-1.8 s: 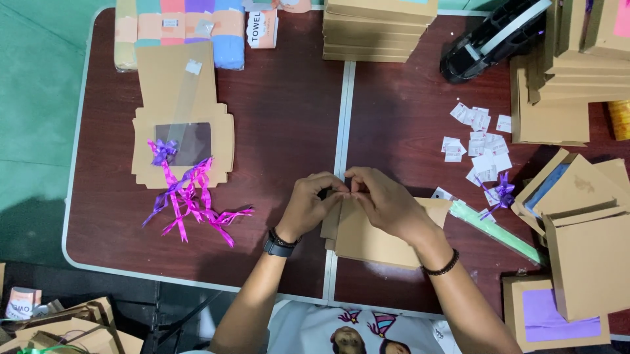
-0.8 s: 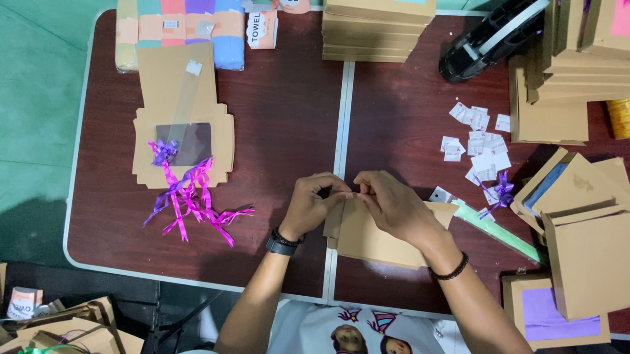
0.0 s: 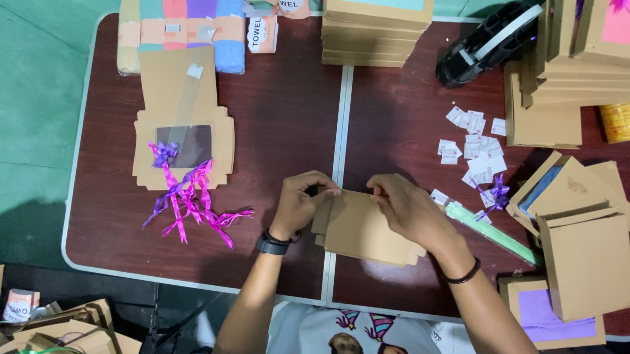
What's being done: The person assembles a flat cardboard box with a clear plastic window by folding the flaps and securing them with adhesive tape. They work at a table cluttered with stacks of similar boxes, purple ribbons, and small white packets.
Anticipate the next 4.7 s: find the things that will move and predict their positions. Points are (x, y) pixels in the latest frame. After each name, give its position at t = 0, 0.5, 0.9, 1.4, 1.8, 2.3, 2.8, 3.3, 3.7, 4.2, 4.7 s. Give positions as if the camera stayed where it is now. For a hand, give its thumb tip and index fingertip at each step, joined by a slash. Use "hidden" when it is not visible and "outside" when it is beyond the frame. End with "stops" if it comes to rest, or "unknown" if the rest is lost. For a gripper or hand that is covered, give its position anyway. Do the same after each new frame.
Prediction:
flat brown cardboard box with clear window: (368, 226) (357, 212) (357, 206) (349, 209) (375, 222) (383, 227) (380, 228) (371, 227) (359, 225) (341, 205) (354, 211)
left hand: (336, 190)/(338, 189) (316, 180)/(319, 178) (317, 168)/(316, 166) (320, 162)/(320, 159) (345, 187)/(346, 184) (342, 193)/(349, 192) (341, 191)/(351, 191) (341, 191)/(346, 190) (332, 186)/(335, 185) (298, 176)/(300, 175) (312, 189)/(315, 180)
right hand: (377, 198)/(375, 194) (408, 190)/(408, 184) (407, 183)/(406, 176) (396, 196)/(395, 188) (368, 186)/(365, 183) (352, 193)/(355, 194) (362, 193)/(366, 195) (371, 199)/(373, 194) (383, 198)/(382, 194) (420, 196)/(415, 186) (394, 187)/(394, 182)

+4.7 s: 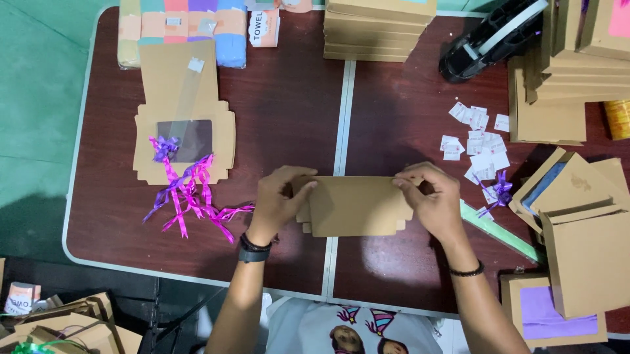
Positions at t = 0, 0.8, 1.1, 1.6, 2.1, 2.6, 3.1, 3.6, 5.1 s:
flat brown cardboard box with clear window: (354, 206) (351, 212) (350, 212) (349, 211) (344, 213) (343, 215) (339, 211) (339, 211) (355, 207)
left hand: (312, 183)/(315, 174) (339, 182)/(342, 177) (340, 180)/(343, 176) (343, 178)/(347, 173) (351, 181)/(353, 178) (362, 183)/(363, 180) (364, 182)/(365, 181) (372, 186)/(373, 184) (300, 197)/(318, 166)
right hand: (395, 181)/(395, 176) (385, 187)/(386, 183) (383, 188)/(385, 183) (385, 186)/(387, 183) (382, 187)/(382, 184) (380, 187)/(382, 183) (380, 187)/(380, 185) (378, 188)/(381, 186) (402, 174)/(403, 168)

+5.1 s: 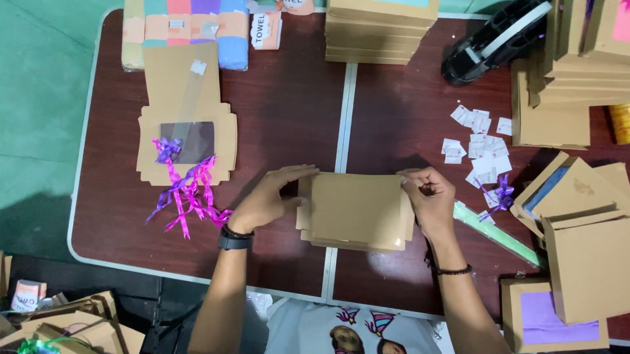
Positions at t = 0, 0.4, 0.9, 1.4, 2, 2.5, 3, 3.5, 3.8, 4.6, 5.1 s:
flat brown cardboard box with clear window: (355, 210) (355, 186) (360, 186) (361, 184) (359, 182) (359, 182) (362, 180) (361, 182) stops
left hand: (301, 201)/(319, 169) (316, 172)/(321, 176) (322, 170)/(327, 170) (321, 172)/(324, 169) (317, 170)/(321, 168) (317, 170)/(321, 168) (319, 170)/(322, 168) (319, 171)/(323, 169) (319, 172)/(323, 170) (317, 178)/(320, 170) (322, 178)/(323, 172)

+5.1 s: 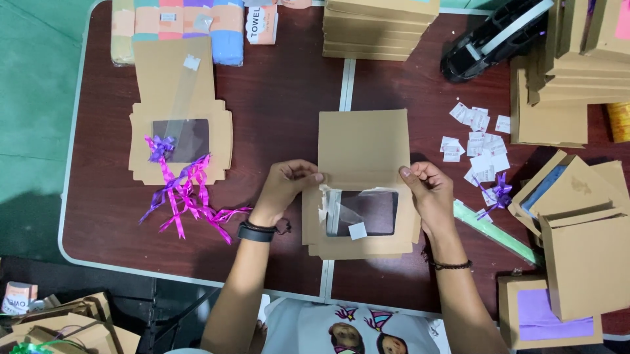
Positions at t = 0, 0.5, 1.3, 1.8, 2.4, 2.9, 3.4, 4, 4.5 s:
flat brown cardboard box with clear window: (362, 185) (366, 184) (365, 183) (365, 179) (367, 195) (381, 206) (382, 206) (383, 209) (380, 211)
left hand: (321, 177)/(321, 171) (322, 178)/(326, 178) (318, 173)/(323, 178) (324, 165)/(323, 165) (342, 158)/(352, 155) (326, 160)/(331, 147) (333, 154)/(340, 147) (339, 157)/(344, 153) (344, 161)/(350, 158)
right hand: (403, 168)/(408, 173) (408, 167)/(412, 173) (406, 168)/(410, 174) (398, 177)/(409, 171) (362, 179)/(361, 141) (392, 165)/(384, 150) (385, 156)/(380, 151) (383, 164)/(379, 156) (381, 167)/(387, 150)

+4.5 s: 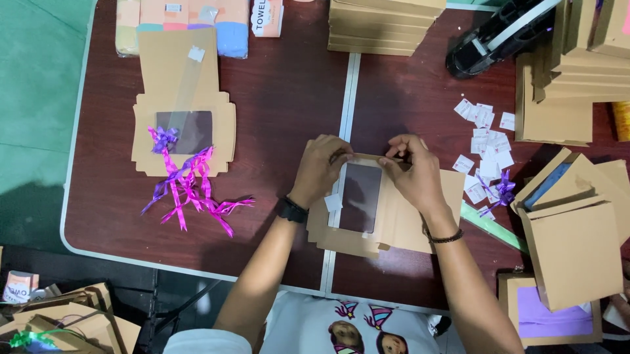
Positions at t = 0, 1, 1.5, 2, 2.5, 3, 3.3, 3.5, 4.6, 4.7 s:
left hand: (347, 155)/(353, 152) (349, 157)/(352, 150) (340, 155)/(343, 152) (340, 155)/(342, 152) (342, 154)/(343, 153) (328, 155)/(335, 150) stops
right hand: (383, 161)/(390, 145) (389, 160)/(386, 149) (383, 158)/(379, 148) (383, 159)/(384, 138) (384, 162)/(381, 148) (376, 162)/(377, 143) (379, 159)/(376, 149) (378, 159)/(373, 148) (375, 159)/(367, 146) (375, 160)/(367, 143)

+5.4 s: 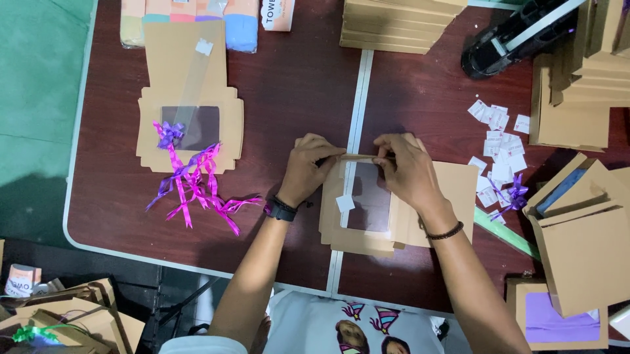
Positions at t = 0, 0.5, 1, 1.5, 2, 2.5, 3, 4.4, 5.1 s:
right hand: (381, 161)/(377, 146) (379, 159)/(377, 145) (376, 160)/(375, 138) (372, 158)/(370, 145) (367, 158)/(365, 139) (366, 159)/(363, 149) (365, 154)/(360, 145) (361, 155)/(358, 144) (359, 156)/(357, 148)

